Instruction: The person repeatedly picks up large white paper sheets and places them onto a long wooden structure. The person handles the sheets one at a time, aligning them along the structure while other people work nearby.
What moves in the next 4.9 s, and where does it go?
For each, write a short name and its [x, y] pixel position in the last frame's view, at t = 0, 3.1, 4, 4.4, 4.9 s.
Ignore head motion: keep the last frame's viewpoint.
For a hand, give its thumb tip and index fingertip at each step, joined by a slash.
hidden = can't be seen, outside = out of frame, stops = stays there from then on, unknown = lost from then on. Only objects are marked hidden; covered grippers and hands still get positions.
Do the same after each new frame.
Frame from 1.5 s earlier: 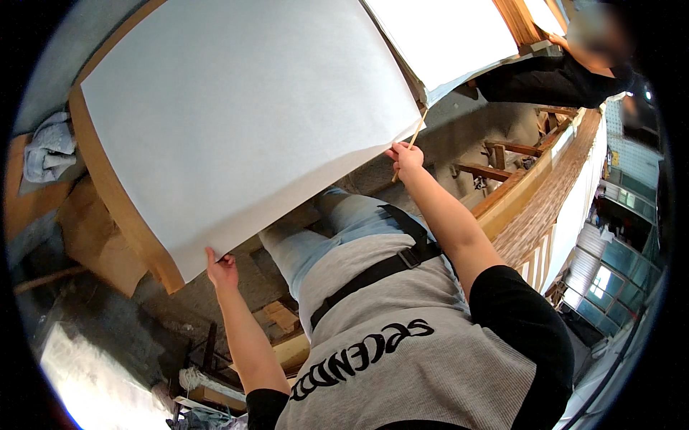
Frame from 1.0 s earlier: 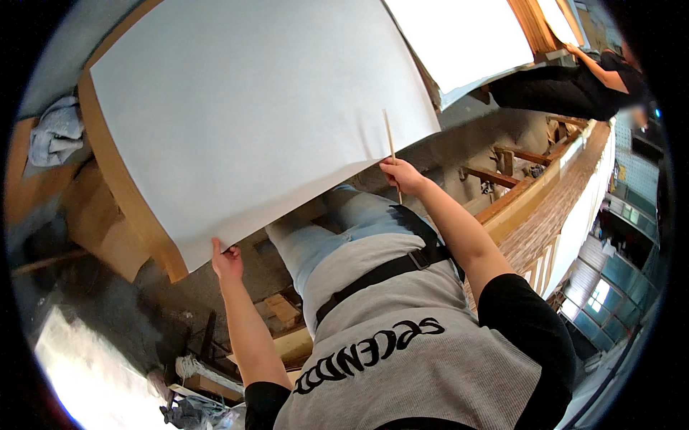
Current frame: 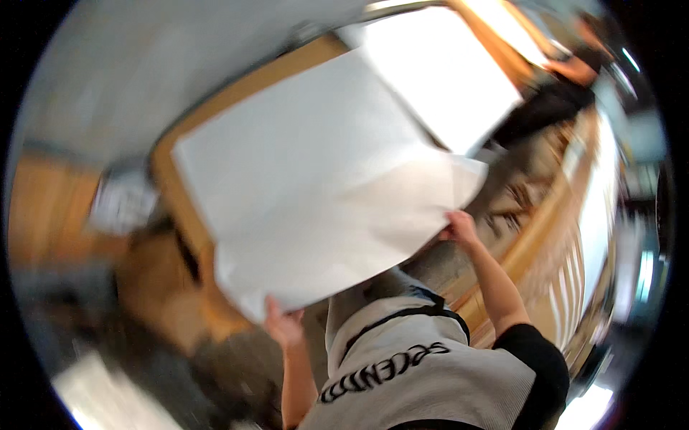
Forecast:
thin wooden stick: hidden [586, 252] [559, 245] [556, 242] [558, 238]
white paper sheet with brown backing sheets: [323, 183] [605, 226] [586, 232] [584, 225] [585, 225]
left hand: [270, 298]/[273, 290] [604, 190]/[601, 195] [583, 183]/[580, 185] [580, 174]/[578, 173] [579, 173]/[577, 173]
right hand: [448, 213]/[443, 217] [587, 249]/[583, 256] [560, 241]/[555, 246] stops

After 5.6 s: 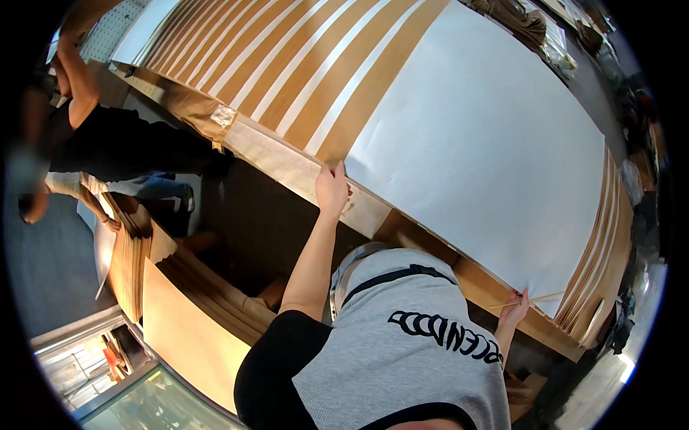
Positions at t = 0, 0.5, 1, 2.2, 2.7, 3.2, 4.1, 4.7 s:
thin wooden stick: [525, 300] [523, 298] [527, 299] [523, 307] [522, 274] [516, 226] [458, 319] [443, 375]
white paper sheet with brown backing sheets: [479, 148] [487, 146] [479, 169] [490, 162] [489, 161] [480, 150] [515, 159] [515, 159]
left hand: [341, 164]/[342, 176] [330, 162]/[327, 170] [388, 205]/[391, 198] [382, 202]/[384, 198] [386, 203]/[386, 197] [348, 178]/[354, 190] [379, 276]/[380, 273] [448, 319]/[446, 312]
right hand: [528, 289]/[526, 284] [524, 288]/[526, 283] [522, 290]/[523, 284] [524, 296]/[515, 297] [528, 313]/[524, 310] [520, 231]/[516, 229] [453, 343]/[452, 342] [427, 390]/[423, 389]

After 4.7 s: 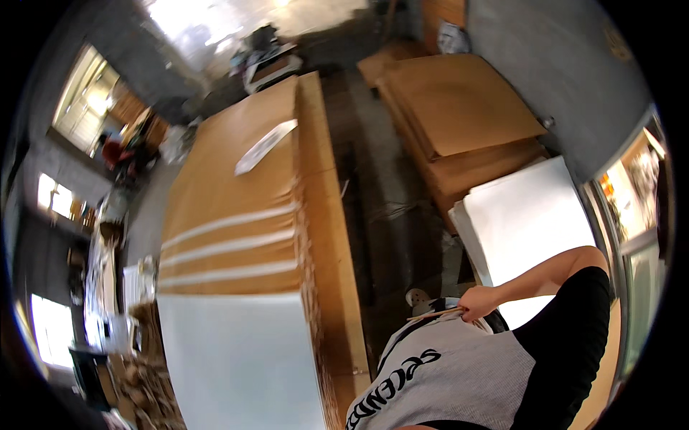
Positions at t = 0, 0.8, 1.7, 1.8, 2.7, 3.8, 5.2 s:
thin wooden stick: [441, 313] [443, 209] [406, 91] [414, 87] [447, 83] [438, 72] [451, 114]
bunch of brown paper sheets: [463, 102] [463, 102] [463, 102] [463, 102] [463, 102] [463, 102] [445, 97]
left hand: [384, 376]/[383, 371] [356, 198]/[359, 197] [354, 88]/[354, 92] [361, 78]/[362, 81] [368, 69]/[366, 70] [413, 69]/[413, 72] [390, 71]/[394, 82]
right hand: [465, 320]/[469, 313] [456, 222]/[460, 226] [408, 93]/[408, 98] [415, 88]/[413, 93] [445, 80]/[445, 81] [437, 72]/[438, 72] [449, 113]/[452, 115]

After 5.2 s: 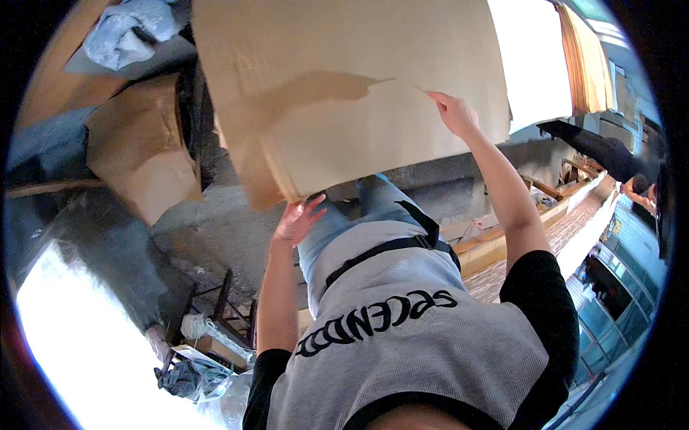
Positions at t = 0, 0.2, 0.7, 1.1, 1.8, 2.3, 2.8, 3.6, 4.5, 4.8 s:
thin wooden stick: [439, 100] [460, 106] [484, 137] [485, 152] [486, 160] [468, 142] [383, 157] [398, 159] [479, 156] [510, 127]
bunch of brown paper sheets: [361, 81] [360, 87] [374, 97] [375, 98] [377, 95] [368, 85] [367, 67] [363, 50] [398, 69] [390, 64]
left hand: [301, 202]/[307, 184] [341, 174]/[344, 173] [339, 181]/[344, 183] [347, 176]/[352, 178] [354, 174]/[358, 177] [367, 171]/[369, 175] [377, 167]/[377, 172] [377, 171]/[381, 170] [329, 176]/[336, 186] [325, 180]/[333, 190]
right hand: [440, 104]/[430, 94] [458, 108]/[449, 99] [480, 135]/[471, 127] [480, 151]/[470, 144] [483, 156]/[472, 150] [471, 146]/[461, 139] [381, 156]/[368, 153] [396, 161]/[397, 157] [479, 153]/[474, 161] [506, 129]/[505, 133]

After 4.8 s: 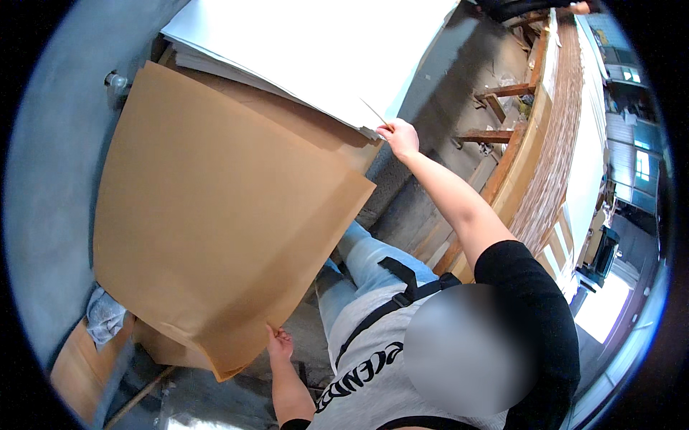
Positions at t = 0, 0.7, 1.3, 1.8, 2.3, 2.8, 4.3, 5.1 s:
thin wooden stick: [383, 120] [396, 91] [209, 266] [256, 346] [333, 263] [361, 190] hidden [364, 222]
bunch of brown paper sheets: [221, 215] [220, 211] [192, 252] [240, 324] [216, 332] [198, 336] [203, 337] [153, 325]
large white paper sheet: [318, 48] [303, 27] [218, 258] [194, 321] [203, 265] [211, 256] [224, 288] [222, 248]
left hand: [264, 326]/[276, 328] [272, 320]/[283, 320] [279, 301]/[290, 296] [279, 299]/[292, 294] [281, 301]/[291, 296] [277, 311]/[290, 307] [264, 340]/[270, 337] [263, 344]/[269, 339]
right hand: [380, 131]/[384, 132] [381, 98]/[387, 96] [218, 273]/[217, 265] [261, 346]/[255, 340] [309, 258]/[312, 261] [347, 177]/[349, 181] [365, 194]/[371, 200] [351, 222]/[355, 228]

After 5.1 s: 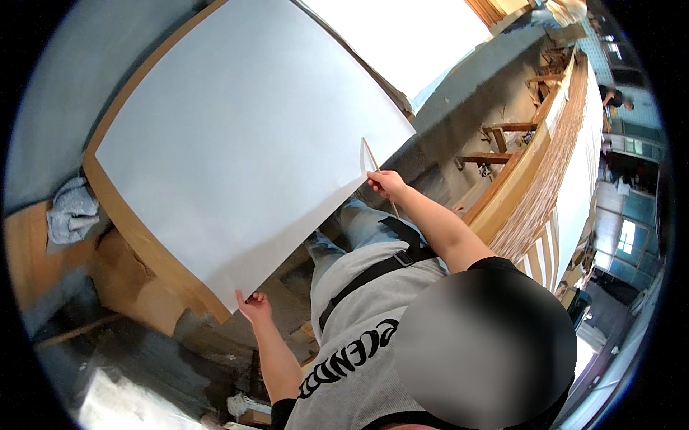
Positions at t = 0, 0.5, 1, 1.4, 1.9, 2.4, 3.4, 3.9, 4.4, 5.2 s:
thin wooden stick: [380, 176] [365, 175] [487, 110] [603, 145] [648, 220] hidden hidden [642, 233] [629, 139] [575, 9]
bunch of brown paper sheets: [124, 220] [124, 206] [422, 101] [611, 78] [649, 131] [640, 232] [619, 189] [640, 172] [630, 104] outside
large white paper sheet: [248, 145] [257, 129] [462, 58] [624, 138] [651, 148] hidden [624, 193] [638, 145] hidden hidden
left hand: [235, 292]/[243, 289] [207, 293]/[216, 290] unknown
right hand: [368, 174]/[370, 181] [358, 175]/[360, 189] [478, 105]/[466, 113] [606, 136]/[600, 138] [660, 229]/[658, 219] [609, 369]/[602, 376] [624, 270]/[617, 281] [650, 241]/[652, 240] [631, 133]/[626, 127] [570, 2]/outside

